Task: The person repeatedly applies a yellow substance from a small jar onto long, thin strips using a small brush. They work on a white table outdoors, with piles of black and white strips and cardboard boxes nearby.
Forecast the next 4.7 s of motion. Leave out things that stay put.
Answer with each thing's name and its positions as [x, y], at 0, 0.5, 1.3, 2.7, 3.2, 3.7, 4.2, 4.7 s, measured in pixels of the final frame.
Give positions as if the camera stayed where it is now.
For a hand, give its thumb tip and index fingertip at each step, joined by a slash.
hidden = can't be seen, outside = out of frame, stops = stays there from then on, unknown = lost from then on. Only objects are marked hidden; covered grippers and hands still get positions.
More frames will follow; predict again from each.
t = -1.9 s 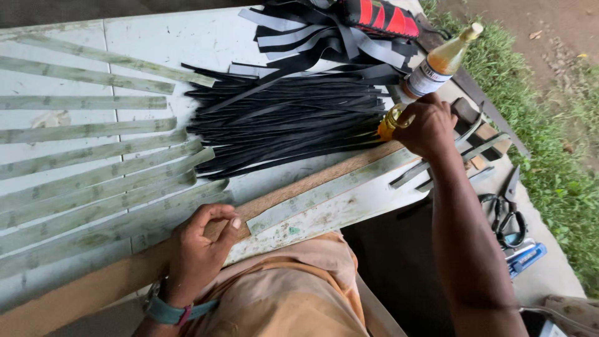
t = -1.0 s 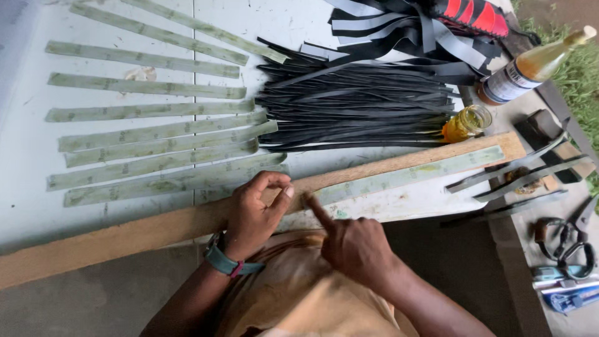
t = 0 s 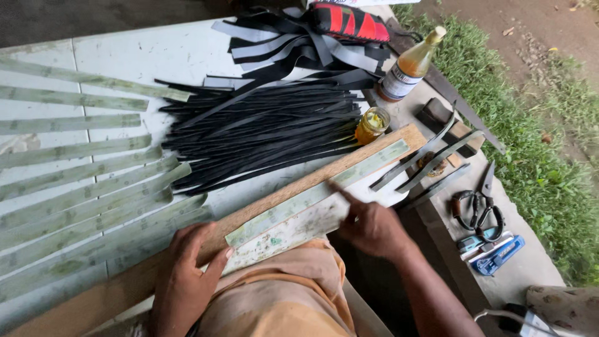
left hand: [229, 250]/[212, 227] [233, 250]/[221, 238] [235, 252]/[216, 223] [229, 250]/[214, 217] [228, 245]/[221, 225] [231, 248]/[220, 226] [225, 249]/[209, 222] [227, 246]/[205, 223]
right hand: [351, 217]/[344, 176] [404, 185]/[401, 150] [314, 246]/[302, 199] [349, 222]/[336, 171] [287, 273]/[262, 224] [344, 227]/[330, 188] [405, 164]/[398, 140] [372, 201]/[362, 180]

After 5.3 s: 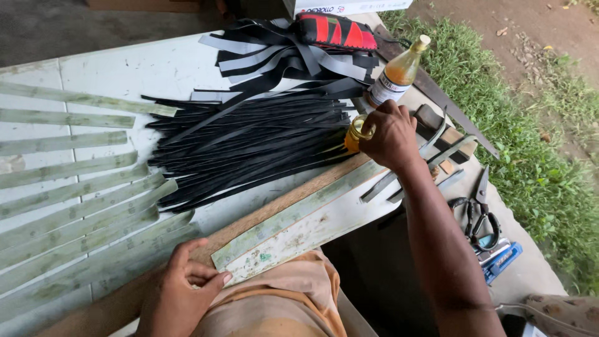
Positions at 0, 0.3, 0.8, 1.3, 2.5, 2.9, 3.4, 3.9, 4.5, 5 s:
pale green glue-coated strip: [304, 206] [304, 207] [308, 201] [314, 203] [89, 223] [83, 238] [99, 238] stops
white strip with black backing: hidden hidden hidden hidden hidden hidden hidden [284, 56] [307, 130] [307, 181]
left hand: [229, 273]/[204, 237] [224, 269]/[207, 241] [220, 262]/[213, 255] [222, 263]/[207, 242] outside outside [108, 154]/[112, 134] [302, 84]/[304, 62] [335, 104]/[328, 109] [328, 178]/[328, 174]
right hand: [362, 143]/[364, 131] [368, 198]/[369, 160] [361, 227]/[346, 208] [348, 240]/[345, 218] [197, 209]/[163, 172] [239, 198]/[216, 163] [284, 181]/[273, 149] [331, 190]/[330, 154] [352, 142]/[390, 80] [387, 207]/[368, 158]

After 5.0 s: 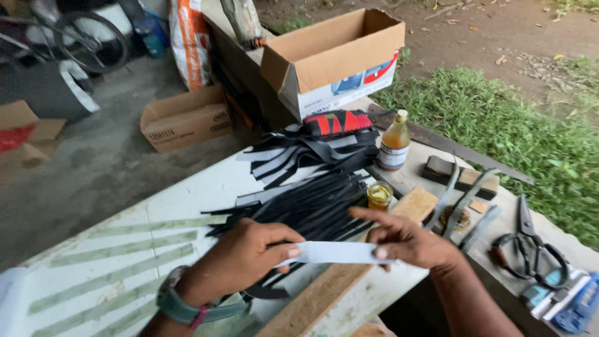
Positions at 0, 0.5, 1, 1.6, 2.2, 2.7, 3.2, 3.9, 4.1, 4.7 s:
white strip with black backing: [295, 254] [328, 241] [327, 240] [329, 252] [322, 254] [330, 250] [330, 247] [327, 239] [324, 240] [321, 241]
left hand: [302, 250]/[306, 245] [269, 289]/[268, 280] [265, 302]/[254, 295] [275, 306]/[266, 289] [260, 311]/[254, 293] [263, 308]/[253, 296] [259, 307]/[255, 307] [259, 300]/[256, 300] stops
right hand: [374, 258]/[350, 216] [402, 174]/[406, 155] [395, 173]/[411, 135] [370, 195]/[377, 182] [364, 201]/[356, 178] [416, 226]/[402, 178] [390, 246]/[375, 194] outside/[288, 278] outside/[272, 303] [347, 198]/[347, 179]

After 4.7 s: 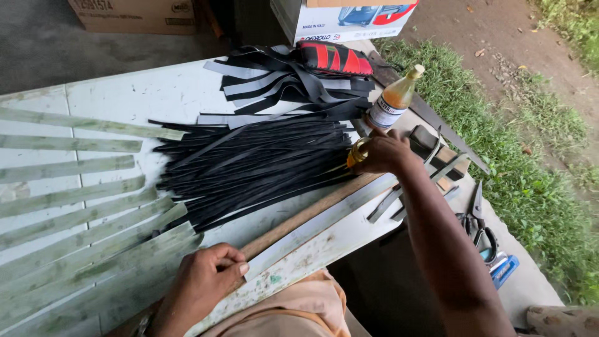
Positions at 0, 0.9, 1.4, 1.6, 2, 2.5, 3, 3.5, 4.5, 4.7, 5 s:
left hand: [248, 263]/[241, 260] [244, 273]/[231, 261] [241, 269]/[232, 259] [244, 270]/[235, 259] [246, 267]/[237, 258] [242, 267]/[237, 256] [248, 269]/[240, 256] [248, 270]/[238, 252] [237, 269]/[226, 251] [239, 266]/[229, 248] [249, 264]/[237, 245]
right hand: [355, 176]/[357, 155] [419, 207]/[412, 164] [403, 214]/[404, 161] [386, 243]/[371, 191] [370, 243]/[367, 222] [400, 212]/[384, 184] [368, 168]/[363, 148] [368, 173]/[357, 151] [338, 274]/[349, 270] [344, 237]/[338, 210] [370, 167]/[371, 153]

